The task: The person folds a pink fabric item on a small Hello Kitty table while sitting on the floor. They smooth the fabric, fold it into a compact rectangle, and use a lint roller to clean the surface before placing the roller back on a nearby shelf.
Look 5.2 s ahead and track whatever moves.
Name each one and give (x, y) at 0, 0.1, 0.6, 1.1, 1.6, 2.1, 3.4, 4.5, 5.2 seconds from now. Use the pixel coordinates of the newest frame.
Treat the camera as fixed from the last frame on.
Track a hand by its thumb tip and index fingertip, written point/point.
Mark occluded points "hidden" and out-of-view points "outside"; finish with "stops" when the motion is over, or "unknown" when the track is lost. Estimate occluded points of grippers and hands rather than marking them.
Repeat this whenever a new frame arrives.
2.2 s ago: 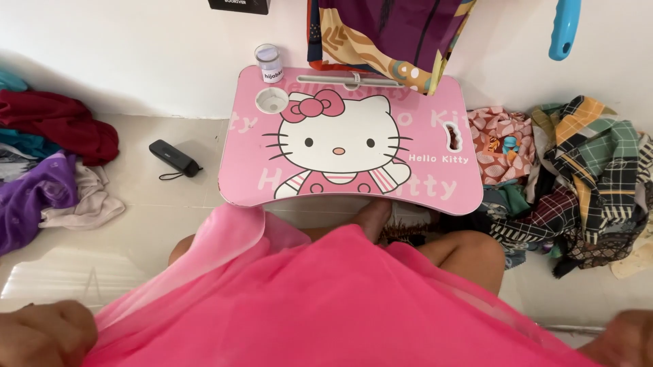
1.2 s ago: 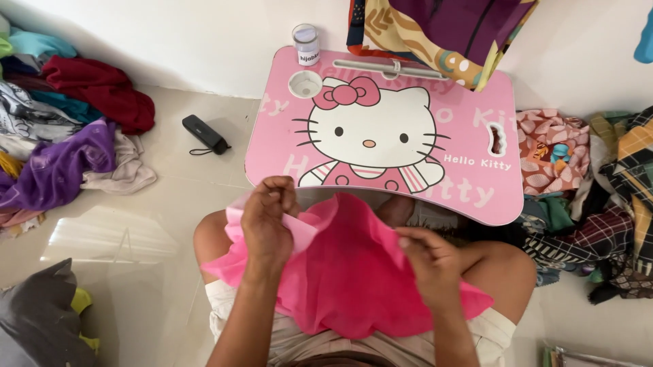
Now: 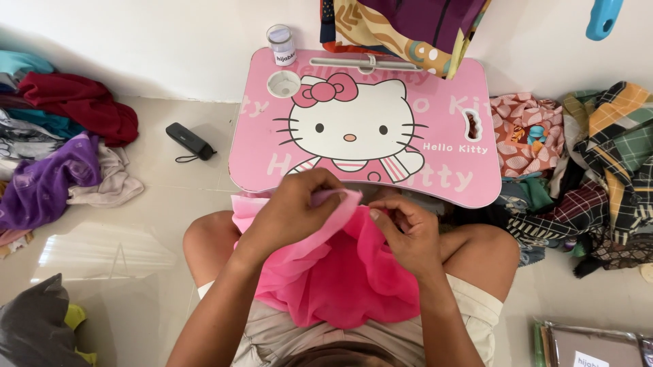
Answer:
pink gradient fabric: (337, 267) (336, 264) (322, 256) (296, 263) (301, 265) (306, 260) (440, 223) (424, 255) (388, 246)
left hand: (338, 199)/(343, 194) (319, 177)/(321, 169) (188, 134)/(187, 138) (351, 240)/(347, 238) (360, 246)/(358, 243) (375, 257)/(371, 254) outside/(401, 364) (238, 208)/(252, 186) (160, 186)/(168, 179)
right hand: (370, 210)/(370, 211) (383, 215)/(382, 210) (403, 223)/(401, 217) (364, 240)/(365, 227) (373, 242)/(375, 229) (387, 238)/(393, 228) (623, 67)/(643, 69) outside outside

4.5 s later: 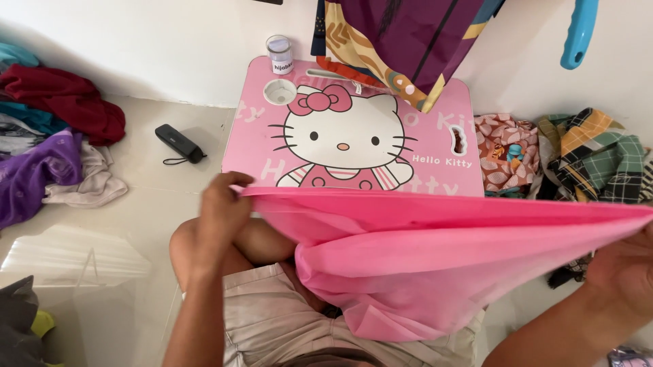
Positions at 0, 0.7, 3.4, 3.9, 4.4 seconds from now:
pink gradient fabric: (418, 250) (389, 237) (335, 184) (349, 308) (364, 232)
left hand: (238, 203)/(252, 182) (171, 171)/(179, 164) (102, 106)/(84, 113) (104, 95)/(93, 87) (195, 101)/(195, 102)
right hand: outside (635, 158)/(644, 152) outside unknown

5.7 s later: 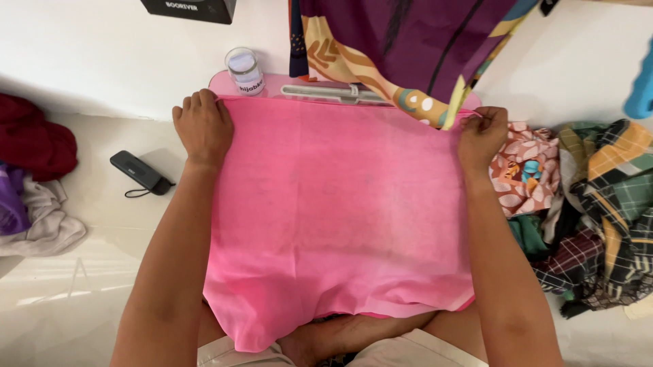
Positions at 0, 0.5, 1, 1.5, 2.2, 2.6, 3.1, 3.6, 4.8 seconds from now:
pink gradient fabric: (342, 209) (341, 208) (341, 211) (344, 229) (341, 221) (340, 225) (339, 221) (337, 216) (342, 222)
left hand: (218, 106)/(212, 105) (220, 131)/(214, 129) (215, 125)/(209, 125) (198, 174)/(195, 173) (193, 215)/(192, 218) (205, 223)/(197, 222) (269, 178)/(251, 148) (258, 171)/(235, 143) (214, 213)/(211, 211)
right hand: (481, 118)/(480, 114) (475, 143)/(478, 138) (473, 135)/(475, 130) (505, 180)/(513, 179) (492, 221)/(497, 218) (491, 229)/(490, 222) (418, 189)/(425, 164) (410, 181)/(423, 155) (438, 235)/(445, 216)

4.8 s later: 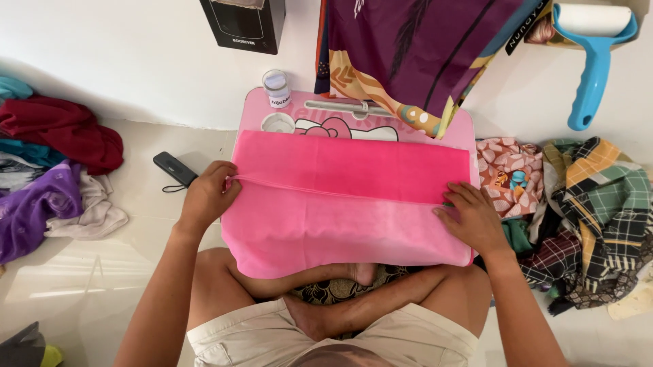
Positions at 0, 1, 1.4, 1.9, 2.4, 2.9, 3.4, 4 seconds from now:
pink gradient fabric: (349, 200) (340, 195) (340, 194) (344, 206) (348, 209) (347, 196) (352, 199) (361, 191)
left hand: (237, 182)/(234, 180) (238, 160)/(240, 154) (227, 170)/(229, 164) (225, 198)/(232, 194) (220, 200)/(231, 187) (282, 154)/(264, 132) (236, 212)/(210, 192) (246, 256)/(234, 235)
right hand: (436, 211)/(443, 194) (333, 191)/(336, 172) (437, 195)/(434, 183) (466, 215)/(458, 204) (478, 218)/(467, 202) (427, 165)/(436, 148) (523, 233)/(538, 231) (467, 263)/(486, 250)

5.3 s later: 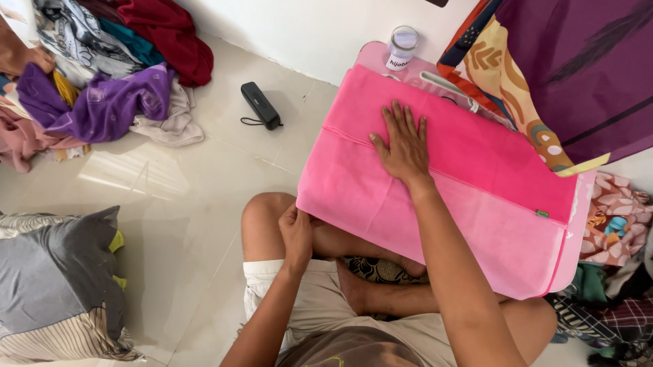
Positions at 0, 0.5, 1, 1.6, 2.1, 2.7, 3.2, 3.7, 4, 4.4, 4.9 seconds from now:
left hand: (302, 199)/(313, 205) (296, 205)/(294, 202) (303, 204)/(298, 203) (299, 207)/(294, 198) (301, 196)/(294, 191) (302, 194)/(290, 191) (295, 197)/(283, 186) (290, 212)/(292, 195) (290, 201)/(285, 188) (294, 192)/(292, 162) (332, 139)/(326, 132)
right hand: (372, 135)/(384, 108) (371, 136)/(384, 109) (358, 131)/(369, 103) (339, 126)/(346, 99) (338, 125)/(346, 98) (340, 122)/(348, 98) (338, 125)/(349, 97) (334, 128)/(349, 97) (337, 124)/(350, 95) (341, 123)/(351, 98) (343, 121)/(350, 99)

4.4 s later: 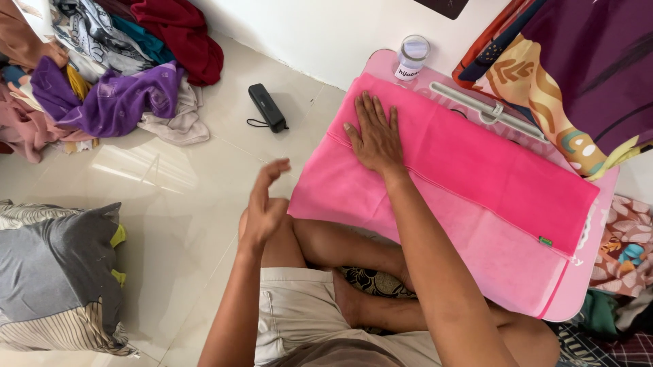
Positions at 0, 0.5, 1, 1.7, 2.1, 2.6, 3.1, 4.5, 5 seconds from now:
left hand: (292, 194)/(292, 163) (335, 142)/(329, 134) (331, 138)/(325, 125) (322, 199)/(318, 204) (317, 176)/(302, 166) (368, 160)/(348, 129) (343, 151)/(348, 145) (390, 124)/(384, 95) (330, 104)/(329, 99)
right hand: (345, 125)/(357, 100) (347, 123)/(356, 102) (347, 127)/(356, 103) (349, 137)/(367, 108) (515, 245)/(542, 230) (510, 255)/(541, 235) (552, 248)/(558, 235) (532, 196)/(552, 178) (496, 191)/(516, 174)

